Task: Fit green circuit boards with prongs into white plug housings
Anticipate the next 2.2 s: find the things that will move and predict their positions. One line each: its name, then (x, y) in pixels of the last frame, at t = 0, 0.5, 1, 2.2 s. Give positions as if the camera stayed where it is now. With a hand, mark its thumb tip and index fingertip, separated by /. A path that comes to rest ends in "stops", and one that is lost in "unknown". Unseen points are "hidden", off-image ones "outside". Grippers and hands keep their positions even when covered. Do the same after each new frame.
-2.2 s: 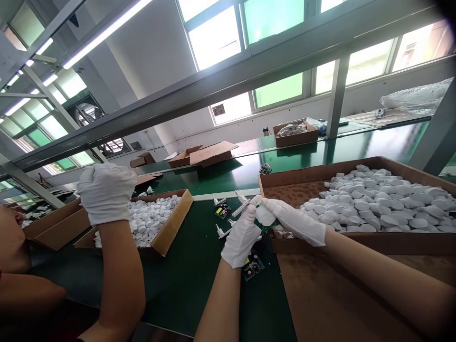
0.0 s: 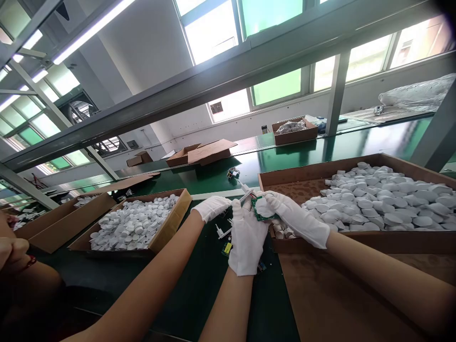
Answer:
green circuit board with white plug: (259, 207) (260, 206) (254, 210) (257, 219)
right hand: (259, 196)/(258, 203) (257, 204)/(254, 205) (261, 204)/(256, 215) (255, 208)/(248, 214)

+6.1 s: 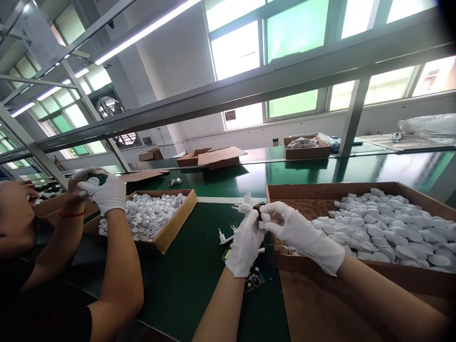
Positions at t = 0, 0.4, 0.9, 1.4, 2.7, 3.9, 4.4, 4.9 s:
green circuit board with white plug: (256, 214) (255, 212) (258, 214) (259, 216) (265, 220) (262, 218) (264, 219) (268, 220)
left hand: (257, 211)/(262, 207) (259, 212)/(261, 207) (264, 227)/(259, 214) (259, 214)/(264, 211) (262, 213)/(270, 215) unknown
right hand: (263, 223)/(259, 215) (260, 225)/(260, 215) (262, 218)/(262, 210) (262, 223)/(262, 217) (271, 218)/(256, 215) (260, 232)/(258, 206) (263, 232)/(257, 203) (264, 228)/(266, 205)

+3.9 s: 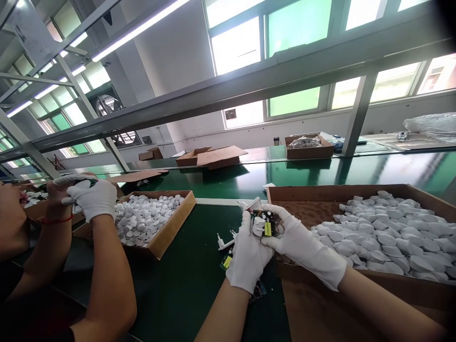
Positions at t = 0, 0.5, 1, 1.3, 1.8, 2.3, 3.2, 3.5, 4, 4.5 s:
green circuit board with white plug: (263, 221) (265, 223) (270, 224) (271, 227) (273, 218) (273, 221) (273, 224) (272, 223) (270, 227) (269, 227)
right hand: (261, 236)/(259, 208) (264, 236)/(258, 205) (265, 232)/(268, 207) (266, 236)/(267, 211) (268, 231)/(269, 206) (268, 232)/(269, 207) (266, 233)/(269, 207) (266, 232)/(267, 208) (269, 233)/(269, 213) (268, 237)/(268, 214)

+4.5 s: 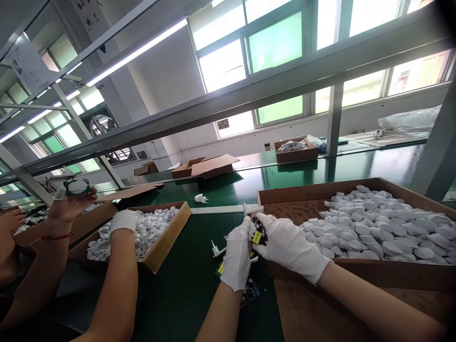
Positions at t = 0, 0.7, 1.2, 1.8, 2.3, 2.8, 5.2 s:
green circuit board with white plug: (258, 231) (258, 232) (259, 232) (263, 224) (264, 226) (261, 228) (229, 218)
left hand: (247, 216)/(255, 220) (247, 218)/(252, 222) (253, 219)/(257, 220) (249, 215)/(253, 207) (260, 222)/(259, 211) (254, 218)/(256, 212) unknown
right hand: (258, 241)/(256, 218) (255, 240)/(253, 215) (258, 240)/(256, 217) (255, 235)/(255, 210) (257, 237)/(254, 216) (257, 236)/(256, 211) (234, 208)/(234, 207)

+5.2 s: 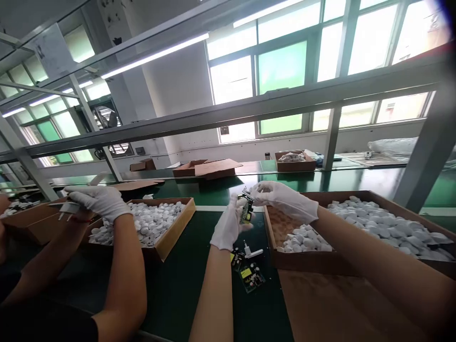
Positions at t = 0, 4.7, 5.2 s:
strip of three green circuit boards with plugs: hidden (350, 318) (330, 264)
right hand: (252, 198)/(249, 199) (365, 282)/(349, 265) (362, 248)/(340, 237)

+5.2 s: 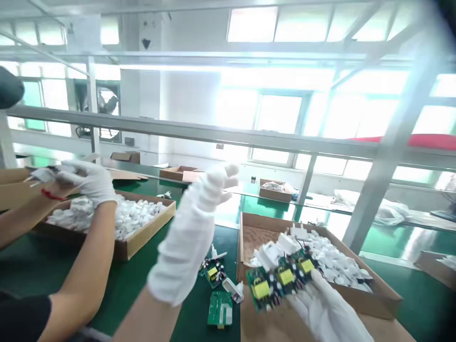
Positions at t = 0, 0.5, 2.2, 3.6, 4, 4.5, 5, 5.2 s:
strip of three green circuit boards with plugs: (284, 277) (258, 230) (262, 249) (268, 255) (266, 255) (266, 255) (262, 245) (263, 245)
left hand: (215, 172)/(227, 170) (239, 225)/(240, 218) (252, 235)/(250, 230) (259, 244)/(256, 235) (257, 237)/(256, 235) (256, 236)/(254, 234) (256, 245)/(247, 228) (258, 247)/(245, 231)
right hand: (307, 264)/(295, 256) (275, 230)/(270, 228) (279, 240)/(281, 233) (277, 242)/(280, 237) (277, 238)/(276, 236) (278, 238)/(276, 235) (279, 244)/(281, 231) (279, 248)/(282, 231)

